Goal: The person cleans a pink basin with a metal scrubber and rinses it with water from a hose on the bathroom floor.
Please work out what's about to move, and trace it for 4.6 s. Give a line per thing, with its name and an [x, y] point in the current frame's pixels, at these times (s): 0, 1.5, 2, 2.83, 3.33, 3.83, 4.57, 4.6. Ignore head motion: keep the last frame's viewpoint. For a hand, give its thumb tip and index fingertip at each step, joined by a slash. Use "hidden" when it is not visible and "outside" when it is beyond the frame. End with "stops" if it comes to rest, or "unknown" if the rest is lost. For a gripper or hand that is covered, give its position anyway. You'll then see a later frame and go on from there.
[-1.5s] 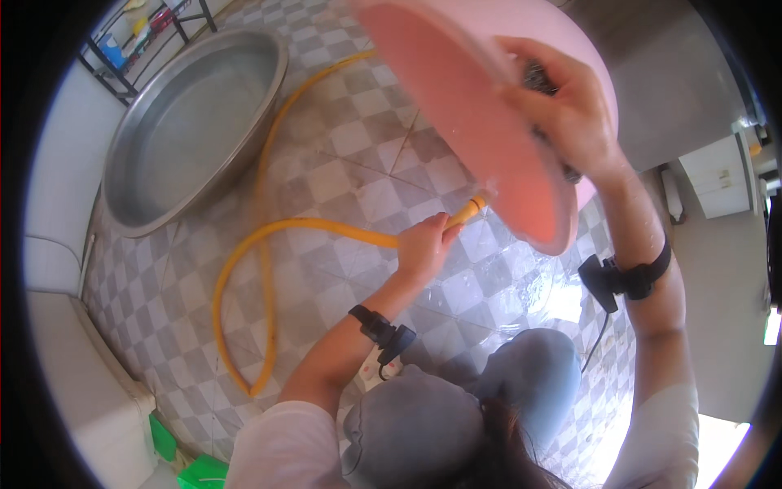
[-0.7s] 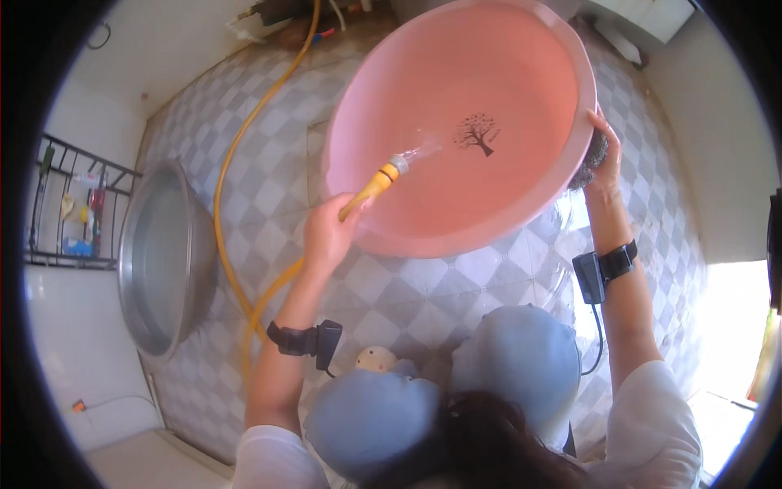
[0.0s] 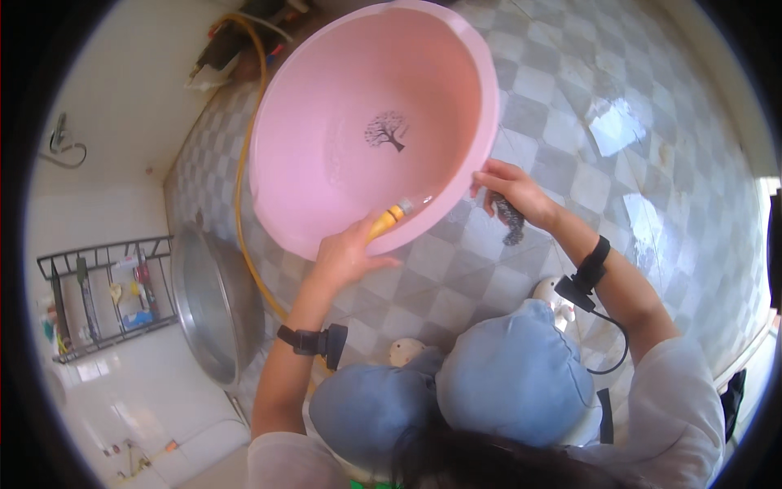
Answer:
pink plastic basin: [375, 132] [367, 135] [384, 136] [359, 132] [355, 136] [391, 132] [335, 151] [336, 150]
yellow water hose: [373, 232] [310, 237] [321, 199] [323, 212] [324, 226] [340, 250] [294, 224] [295, 227]
steel wool scrubber: [508, 215] [560, 204] [645, 237] [676, 276] [674, 268] [565, 281] [450, 287] [447, 287]
left hand: [389, 247]/[377, 217] [336, 235]/[323, 210] [343, 194]/[329, 199] [346, 208]/[332, 219] [345, 226]/[333, 237] [359, 252]/[342, 262] [320, 191]/[316, 210] [321, 193]/[317, 213]
right hand: [479, 170]/[470, 176] [518, 184]/[509, 186] [609, 291]/[574, 234] [724, 326]/[721, 326] [722, 317]/[713, 323] [451, 176]/[460, 169] [420, 278]/[417, 275] [411, 271]/[408, 265]

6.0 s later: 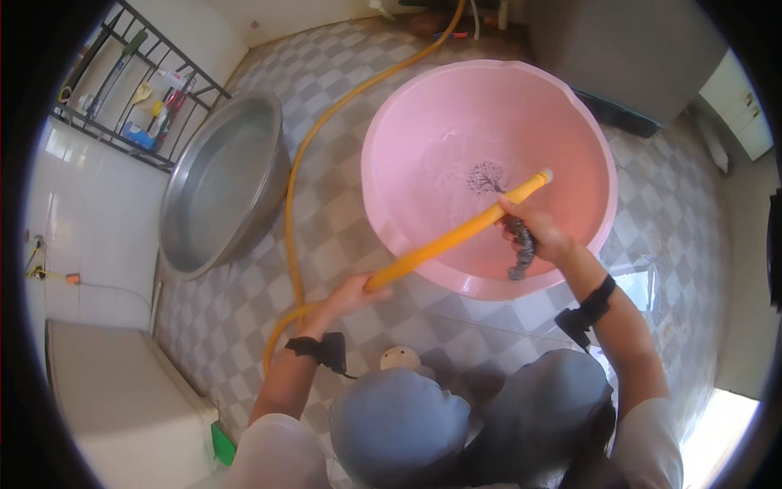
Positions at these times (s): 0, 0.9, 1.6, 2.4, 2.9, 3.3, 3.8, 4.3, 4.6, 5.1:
pink plastic basin: [489, 177] [452, 172] [432, 182] [425, 180] stops
yellow water hose: [437, 247] [368, 203] [421, 237] [452, 242] [448, 243] [431, 244] [406, 273] stops
steel wool scrubber: [522, 244] [533, 226] [560, 254] [588, 287] [593, 289] [582, 291] [602, 292] [728, 348] hidden hidden
left hand: [384, 282]/[378, 275] [337, 235]/[318, 243] [410, 248]/[387, 257] [442, 261]/[430, 237] [435, 269]/[429, 233] [429, 269]/[424, 230] [458, 204]/[448, 191] [394, 39]/[397, 39] [112, 34]/[131, 34] unknown
right hand: [502, 199]/[499, 216] [476, 271]/[462, 235] [492, 264]/[483, 252] [571, 249]/[562, 252] [579, 250]/[569, 254] [567, 255]/[558, 257] [588, 252]/[578, 253] [692, 372]/[688, 373] unknown

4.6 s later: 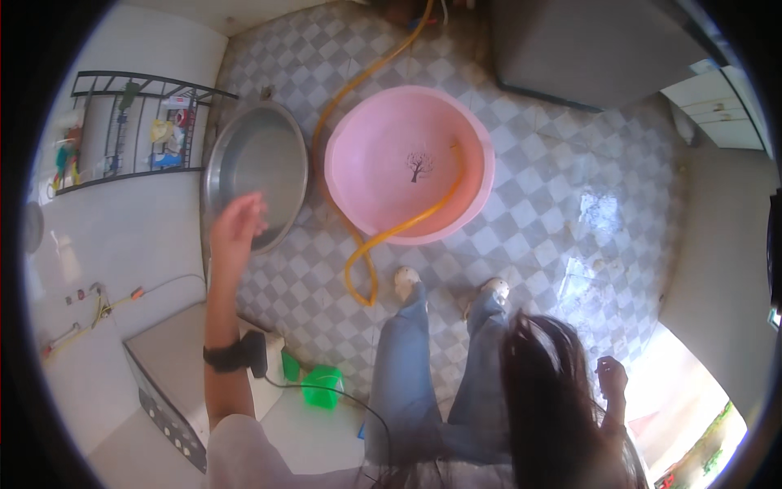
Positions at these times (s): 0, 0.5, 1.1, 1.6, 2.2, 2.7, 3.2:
steel wool scrubber: [640, 341] [701, 415] [628, 360] [726, 307] hidden [764, 230] hidden
left hand: [260, 205]/[263, 195] [329, 303]/[331, 277] [500, 139]/[506, 120] [698, 80]/[696, 77] [727, 105]/[717, 95] [740, 131]/[732, 118] [743, 188]/[737, 175]
right hand: [604, 359]/[603, 357] [710, 430]/[723, 413] [645, 368]/[644, 364] [732, 319]/[731, 315] unknown

